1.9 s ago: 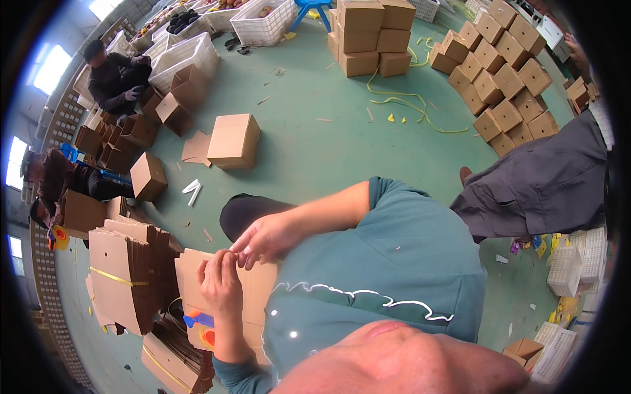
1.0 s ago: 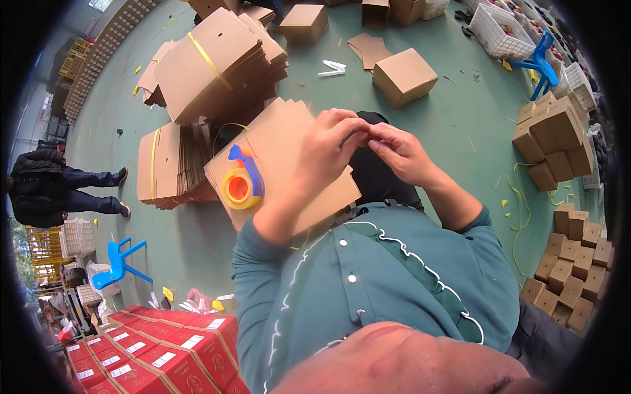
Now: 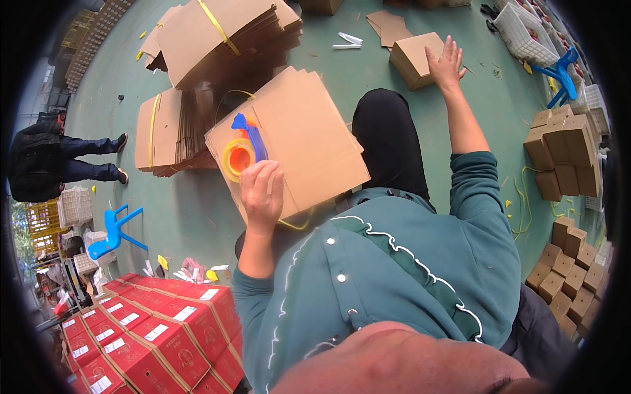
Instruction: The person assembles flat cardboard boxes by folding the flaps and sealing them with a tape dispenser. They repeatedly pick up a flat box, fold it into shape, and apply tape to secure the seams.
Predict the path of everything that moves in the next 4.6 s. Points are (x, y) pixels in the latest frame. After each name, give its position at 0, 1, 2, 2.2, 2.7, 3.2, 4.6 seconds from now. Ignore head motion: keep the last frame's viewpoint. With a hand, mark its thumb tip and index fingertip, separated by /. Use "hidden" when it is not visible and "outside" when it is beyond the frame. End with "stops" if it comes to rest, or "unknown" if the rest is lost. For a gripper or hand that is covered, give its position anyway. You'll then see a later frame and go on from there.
blue and orange tape dispenser: (244, 152) (208, 147) (211, 155) stops
brown cardboard box: (293, 146) (300, 78) (315, 127) (308, 134) (315, 124) (315, 161) (313, 159)
left hand: (279, 172)/(274, 163) (238, 159)/(214, 146) (278, 82)/(282, 55) (270, 88)/(282, 63) (240, 277)/(241, 236) (332, 192)/(336, 184) (295, 178)/(299, 154)
right hand: (419, 52)/(433, 43) (371, 36)/(383, 35) (364, 105)/(339, 78) (370, 105)/(346, 78) (378, 51)/(348, 39) (327, 169)/(310, 142) (310, 151)/(275, 108)

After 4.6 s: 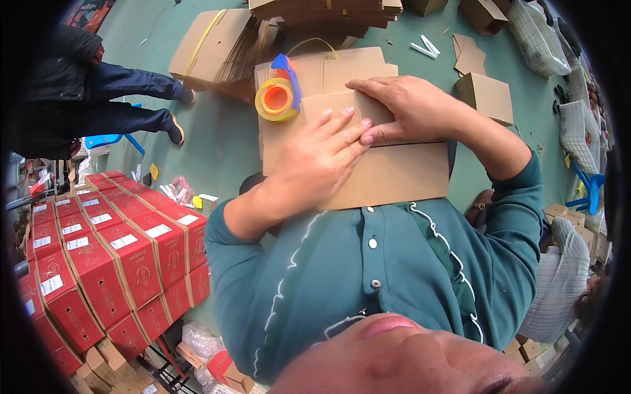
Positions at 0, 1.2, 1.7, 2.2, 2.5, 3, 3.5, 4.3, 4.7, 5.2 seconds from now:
blue and orange tape dispenser: (279, 93) (379, 145) (380, 120) (350, 107) (349, 106) (393, 120) (418, 127) (420, 121) (421, 125) (434, 139)
brown cardboard box: (375, 148) (378, 127) (433, 135) (427, 139) (424, 137) (412, 118) (425, 120) (367, 137) stops
left hand: (350, 157)/(366, 137) (288, 123)/(313, 113) (312, 107)/(329, 100) (292, 87)/(309, 90) (291, 90)/(308, 88) (324, 113)/(338, 102) (365, 121)/(361, 103) (382, 104)/(378, 92) (385, 108)/(381, 96) (410, 136)/(406, 116)
right hand: (376, 140)/(361, 83) (373, 136)/(355, 84) (443, 110)/(417, 112) (419, 104)/(404, 105) (412, 104)/(401, 99) (430, 107)/(415, 90) (471, 116)/(476, 104) (423, 126)/(426, 116) (422, 85)/(422, 64) (334, 117)/(312, 98)

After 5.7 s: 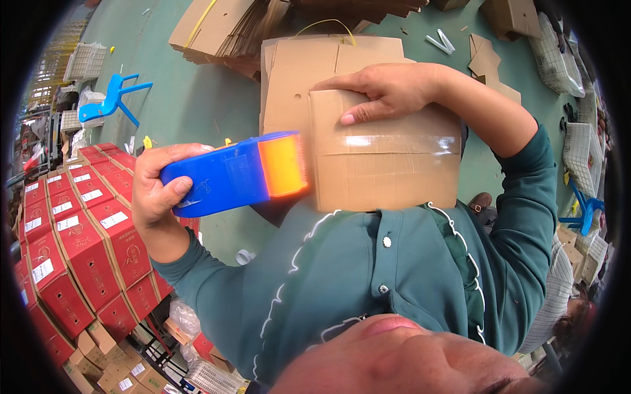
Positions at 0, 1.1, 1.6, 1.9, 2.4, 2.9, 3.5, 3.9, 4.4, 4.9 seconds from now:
blue and orange tape dispenser: (240, 173) (272, 134) (306, 67) (321, 52) stops
brown cardboard box: (386, 150) (375, 147) (379, 130) (381, 134) (376, 133) (362, 127) stops
left hand: (191, 188)/(207, 152) (269, 119)/(268, 116) (320, 86)/(315, 67) (322, 165)/(345, 140) (272, 140)/(305, 120) (269, 132)/(296, 126) (130, 73)/(114, 71) (138, 43)/(129, 35) (160, 30)/(149, 21) (163, 41)/(153, 31)
right hand: (342, 125)/(317, 89) (356, 107)/(321, 60) (389, 208)/(366, 119) (385, 198)/(368, 124) (423, 182)/(436, 135) (526, 215)/(539, 227) (449, 152)/(446, 163) (438, 153)/(436, 154) (437, 157)/(433, 156) (439, 150)/(431, 146)

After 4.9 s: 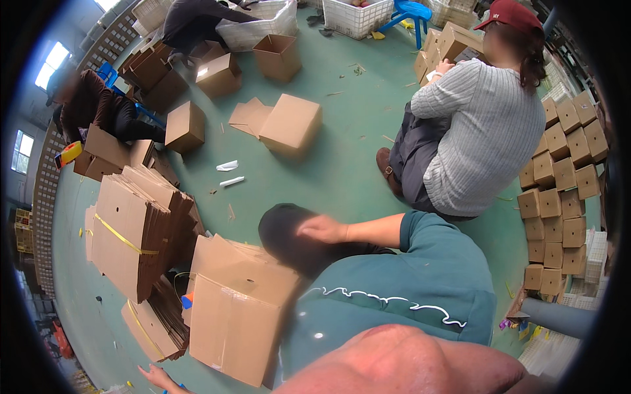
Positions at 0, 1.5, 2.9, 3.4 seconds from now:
blue and orange tape dispenser: (187, 300) (187, 300) (201, 329) (191, 373)
brown cardboard box: (240, 323) (193, 157) (173, 194) (173, 194)
flat brown cardboard box: (225, 258) (225, 258) (218, 307) (226, 319)
yellow plastic strap: (249, 349) (249, 349) (154, 308) (172, 329)
left hand: (147, 365)/(135, 364) (208, 279)/(175, 249) (223, 325)/(209, 327) (189, 326)/(167, 320)
right hand: (303, 232)/(299, 236) (264, 162)/(252, 161) (285, 258)/(253, 254) (216, 323)/(193, 308)

